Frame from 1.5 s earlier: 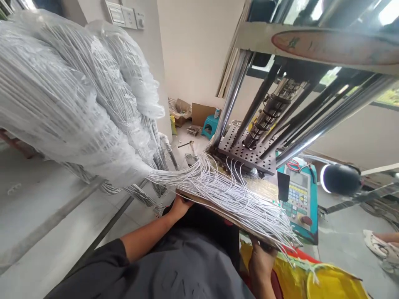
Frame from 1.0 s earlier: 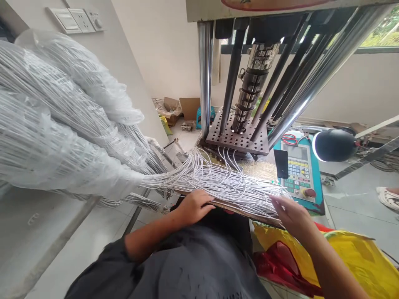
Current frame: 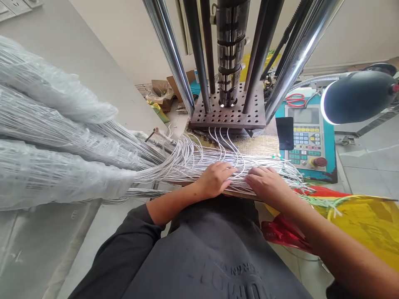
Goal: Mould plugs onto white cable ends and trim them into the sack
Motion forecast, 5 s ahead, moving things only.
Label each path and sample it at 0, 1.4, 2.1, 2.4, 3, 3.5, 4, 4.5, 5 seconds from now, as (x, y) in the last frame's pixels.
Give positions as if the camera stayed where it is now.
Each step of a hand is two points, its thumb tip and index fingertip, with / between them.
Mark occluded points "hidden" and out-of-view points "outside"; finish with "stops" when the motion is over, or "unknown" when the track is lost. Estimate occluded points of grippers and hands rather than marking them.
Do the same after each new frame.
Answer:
bunch of white cables with bare connector ends: hidden (267, 163) (271, 175) (272, 163) (270, 169) (265, 162) (261, 174) (257, 189) (253, 142)
left hand: (233, 182)/(238, 172) (272, 175)/(255, 176) (266, 170)/(247, 173) (265, 176)/(248, 178) (276, 177)/(258, 180) (253, 164)/(240, 169) (257, 177)/(242, 182) (257, 192)/(246, 196) (255, 158)/(252, 160)
right hand: (248, 180)/(249, 184) (294, 183)/(297, 166) (297, 183)/(301, 165) (308, 176)/(301, 179) (291, 185)/(290, 175) (317, 181)/(318, 172) (321, 178)/(315, 174) (297, 175)/(298, 171) (312, 190)/(315, 182)

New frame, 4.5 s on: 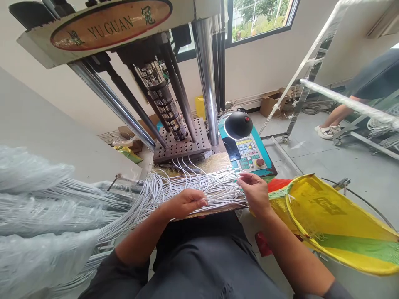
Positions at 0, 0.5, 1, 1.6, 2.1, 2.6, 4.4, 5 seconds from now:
metal plug-holder bar: hidden hidden hidden hidden hidden hidden (200, 165) (214, 172)
bunch of white cables with bare connector ends: (209, 199) (191, 164) (229, 169) (230, 162) (237, 176) (246, 187) (175, 174) (210, 182)
left hand: (207, 201)/(205, 208) (193, 175)/(196, 177) (232, 172)/(228, 174) (230, 172)/(228, 174) (249, 184)/(240, 189) (256, 192)/(244, 201) (176, 173)/(186, 175) (214, 181)/(216, 185)
right hand: (236, 178)/(239, 174) (254, 185)/(256, 178) (260, 186)/(259, 182) (259, 179)/(260, 173) (252, 167)/(245, 165) (257, 179)/(252, 172) (198, 168)/(198, 167) (227, 180)/(222, 180)

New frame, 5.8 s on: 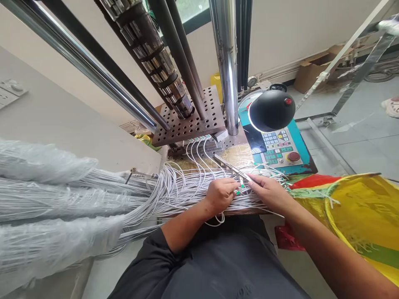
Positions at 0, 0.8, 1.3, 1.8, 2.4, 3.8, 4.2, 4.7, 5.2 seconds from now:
bunch of white cables with bare connector ends: (234, 191) (228, 181) (228, 183) (229, 182) (228, 182) (212, 175) (218, 179) (224, 179) (225, 180)
left hand: (236, 190)/(243, 188) (231, 178)/(222, 187) (232, 181)/(228, 188) (232, 182)/(228, 188) (232, 181)/(226, 188) (211, 157)/(216, 165) (220, 165)/(222, 172) (227, 175)/(224, 177) (230, 175)/(225, 179)

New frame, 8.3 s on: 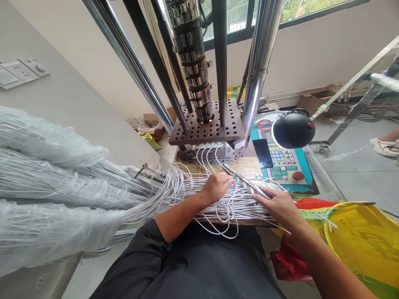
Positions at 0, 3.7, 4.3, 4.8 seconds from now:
bunch of white cables with moulded plugs: (206, 154) (209, 156) (201, 157) (193, 158)
left hand: (234, 181)/(234, 186) (212, 154)/(213, 155) unknown
right hand: (253, 194)/(254, 186) (241, 154)/(241, 151) unknown

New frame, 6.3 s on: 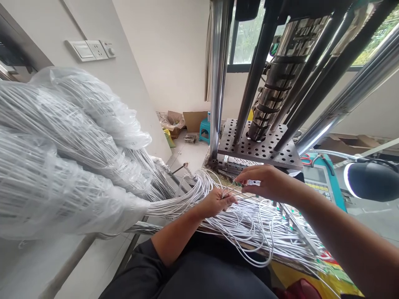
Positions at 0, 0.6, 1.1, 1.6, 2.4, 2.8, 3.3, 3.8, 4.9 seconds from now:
bunch of white cables with moulded plugs: (233, 191) (234, 194) (233, 194) (235, 195) (235, 196) (235, 196) (235, 197) (238, 198) hidden
left hand: (237, 198)/(237, 206) (236, 201)/(236, 209) (237, 202)/(235, 210) (236, 203)/(235, 211) (238, 207)/(235, 213) stops
right hand: (241, 189)/(234, 183) (241, 197)/(240, 190) (242, 195)/(238, 197) (244, 196)/(238, 192) (238, 190)/(244, 197) (246, 196)/(236, 186) (248, 197)/(240, 198) (256, 198)/(249, 187) (300, 232)/(298, 218)

